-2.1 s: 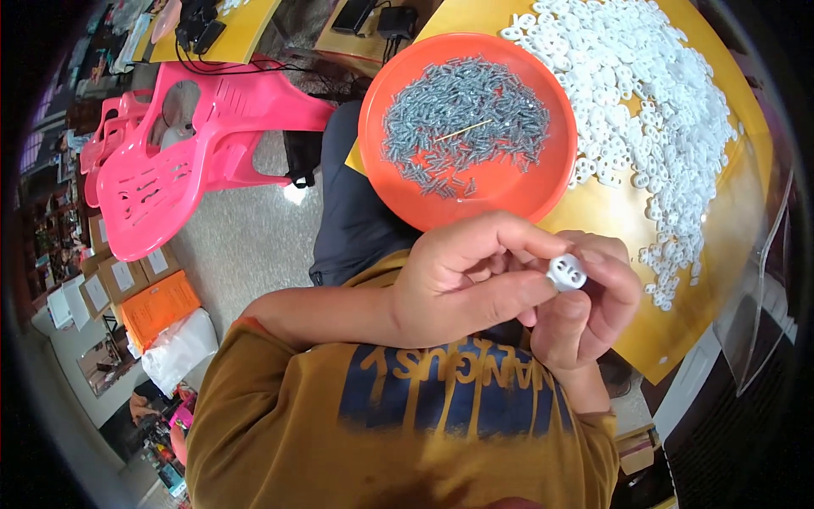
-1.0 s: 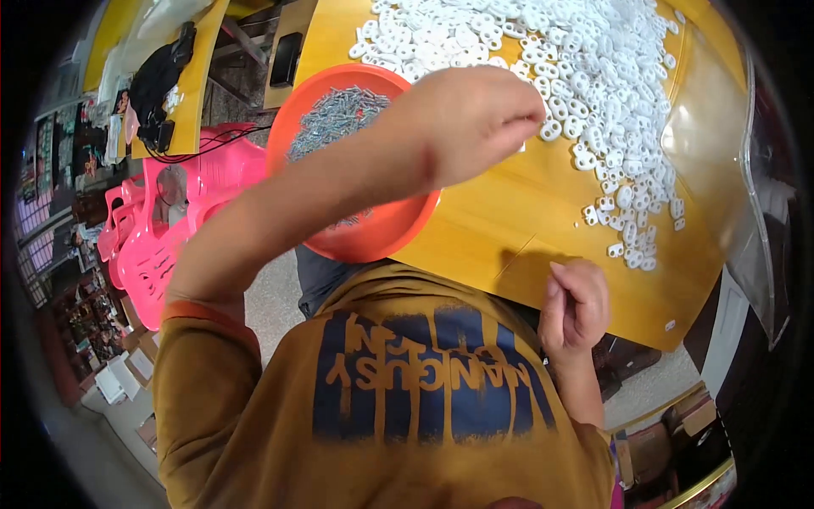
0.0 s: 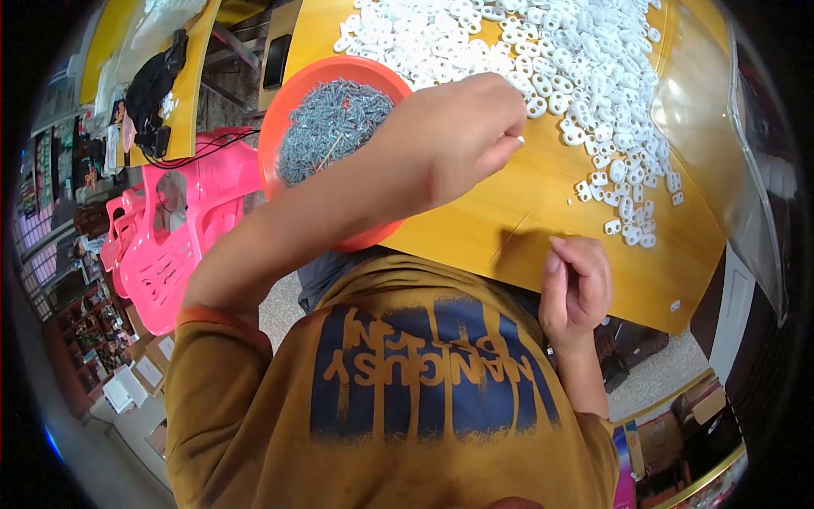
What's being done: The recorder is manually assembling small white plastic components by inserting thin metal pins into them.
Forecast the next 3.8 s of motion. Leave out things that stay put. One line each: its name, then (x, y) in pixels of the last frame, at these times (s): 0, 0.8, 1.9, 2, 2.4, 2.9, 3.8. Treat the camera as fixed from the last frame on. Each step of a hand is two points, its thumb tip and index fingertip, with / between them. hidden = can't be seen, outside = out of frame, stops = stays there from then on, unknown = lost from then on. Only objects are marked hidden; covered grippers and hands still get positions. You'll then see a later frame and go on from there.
white plastic two-hole insert: (520, 140) (457, 223) (308, 227) (309, 227) (305, 208) hidden hidden
small metal spring: hidden hidden hidden hidden (341, 179) (323, 182) (315, 194)
left hand: (509, 142)/(505, 128) (435, 235)/(449, 221) (298, 236)/(316, 222) (300, 234)/(318, 221) (298, 219)/(313, 203) (315, 202)/(319, 180) (314, 208)/(317, 201)
right hand: (555, 253)/(557, 246) (473, 228)/(474, 224) (396, 135)/(392, 130) (385, 139)/(383, 135) (340, 175)/(349, 169) (319, 176)/(331, 173) (318, 197)/(322, 192)

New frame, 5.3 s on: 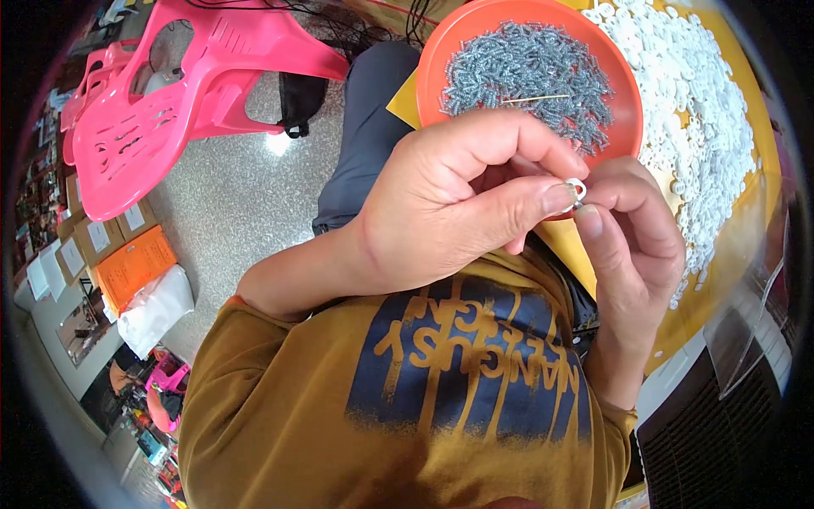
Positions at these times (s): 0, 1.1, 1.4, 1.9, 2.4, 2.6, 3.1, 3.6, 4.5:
white plastic two-hole insert: (576, 191) (585, 203) (582, 198) (584, 218) (577, 192) (591, 201) (595, 204) (603, 213) (637, 233)
small metal spring: (579, 205) (590, 212) (593, 215) (588, 206) (584, 200) (596, 208) (601, 212) (611, 223) (646, 241)
white oval plastic housing: hidden hidden hidden hidden hidden hidden hidden (705, 235) (653, 244)
left hand: (557, 196)/(575, 173) (563, 219)/(586, 189) (566, 200)/(579, 188) (562, 229)/(583, 211) (569, 192)/(574, 172) (587, 197)/(588, 179) (589, 203)/(591, 185) (593, 210)/(603, 193) (628, 229)/(641, 206)
right hand: (579, 209)/(586, 204) (584, 216)/(599, 215) (587, 218)/(601, 207) (593, 233)/(597, 230) (639, 258)/(658, 245) (681, 261)/(689, 255) (684, 223)/(692, 219) (720, 243)/(710, 228) (665, 247)/(657, 223)

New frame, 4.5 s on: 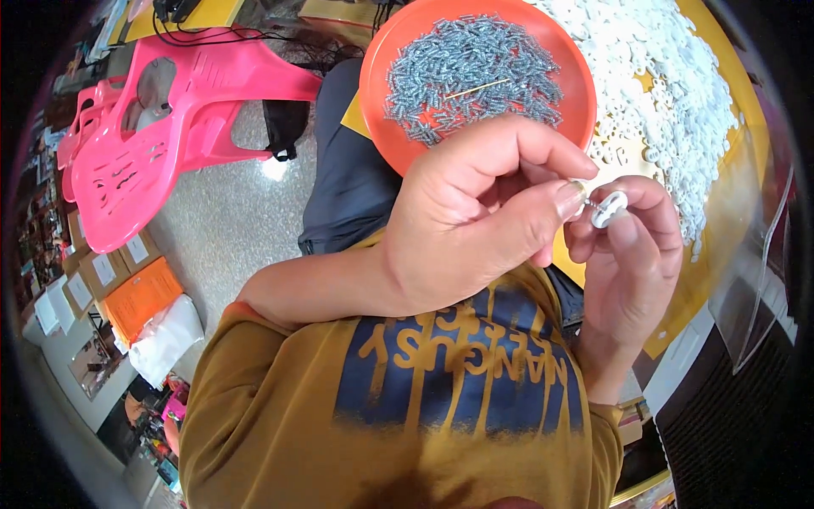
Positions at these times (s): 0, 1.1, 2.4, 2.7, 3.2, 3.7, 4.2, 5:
white plastic two-hole insert: (579, 199) (576, 205) (569, 221) (576, 230) (579, 236) (579, 251) (570, 241) (570, 244)
white oval plastic housing: (609, 210) (590, 213) (587, 216) (594, 225) (597, 230) (593, 239) (587, 232) (583, 236)
left hand: (566, 195)/(580, 170) (559, 217)/(582, 185) (547, 226)/(576, 184) (551, 237)/(587, 197) (560, 244)/(594, 192) (550, 257)/(584, 207) (550, 250)/(572, 191) (542, 256)/(576, 207)
right hand: (622, 211)/(611, 187) (598, 226)/(607, 192) (563, 247)/(598, 186) (575, 251)/(604, 192) (582, 253)/(612, 207) (563, 272)/(606, 212) (557, 262)/(604, 208) (566, 263)/(592, 214)

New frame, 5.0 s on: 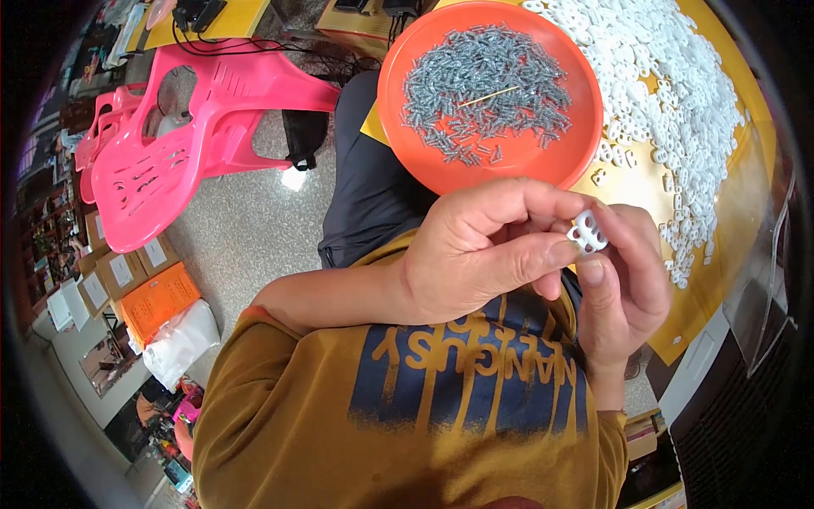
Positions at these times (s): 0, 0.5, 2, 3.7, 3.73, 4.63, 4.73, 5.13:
white oval plastic housing: (590, 232) (589, 238) (584, 235) (595, 186) (594, 174) hidden hidden hidden
white plastic two-hole insert: hidden hidden hidden hidden hidden (683, 184) (685, 189) (675, 199)
left hand: (552, 251)/(583, 204) (557, 258)/(581, 215) (559, 255)/(567, 220) (584, 175)/(595, 167) (583, 163)/(593, 158) (665, 157)/(673, 154) (668, 182)/(674, 179) (656, 195)/(658, 190)
right hand: (575, 259)/(598, 209) (566, 271)/(594, 214) (608, 271)/(586, 208) (610, 235)/(633, 207) (616, 239)/(637, 212) (619, 229)/(632, 221) stops

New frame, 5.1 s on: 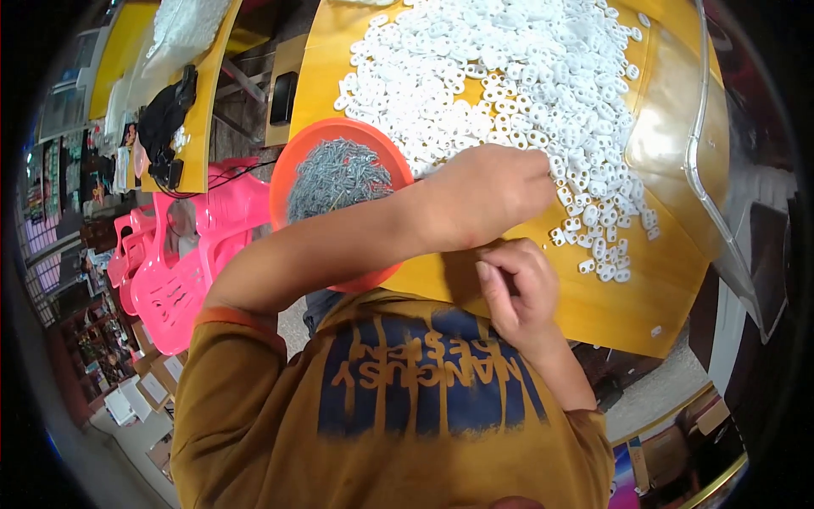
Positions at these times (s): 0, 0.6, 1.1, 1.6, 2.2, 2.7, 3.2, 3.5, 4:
white plastic two-hole insert: (510, 212) (445, 266) (334, 264) (327, 266) (322, 260) (305, 248) hidden hidden hidden
left hand: (527, 203)/(532, 195) (428, 271)/(444, 270) (333, 269)/(339, 254) (322, 270)/(334, 260) (319, 263)/(328, 250) (309, 259)/(307, 239) (311, 247)/(313, 236) (309, 243)/(313, 235) (305, 248)/(308, 237)
right hand: (486, 265)/(490, 256) (457, 278)/(455, 261) (382, 218)/(366, 203) (392, 190)/(380, 184) (358, 199)/(354, 184) (304, 234)/(309, 212) (306, 236)/(309, 215) (310, 230)/(311, 212) (315, 248)/(314, 238)

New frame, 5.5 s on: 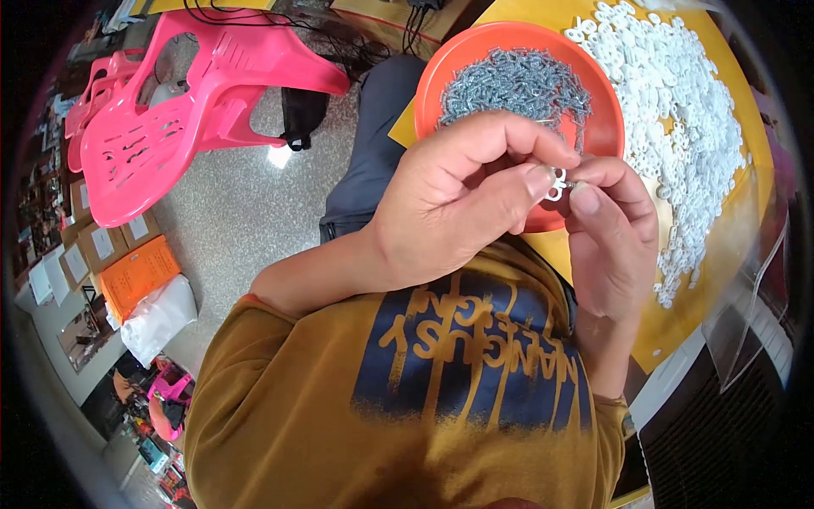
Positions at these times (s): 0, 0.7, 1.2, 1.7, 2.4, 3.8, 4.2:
white plastic two-hole insert: (556, 185) (559, 199) (562, 211) (563, 223) (571, 208) (567, 199) (558, 201)
small metal spring: (570, 186) (567, 199) (569, 211) (576, 216) (586, 223) (579, 205) (569, 205)
left hand: (539, 174)/(561, 160) (547, 196)/(560, 173) (539, 209)/(567, 189) (546, 223)/(572, 207) (552, 224)/(568, 221) (558, 201)/(569, 186) (550, 201)/(558, 188)
right hand: (580, 189)/(579, 174) (572, 205)/(578, 190) (571, 222)/(575, 212) (570, 230)/(575, 222) (592, 235)/(587, 215) (664, 204)/(672, 196) (649, 214)/(655, 207)

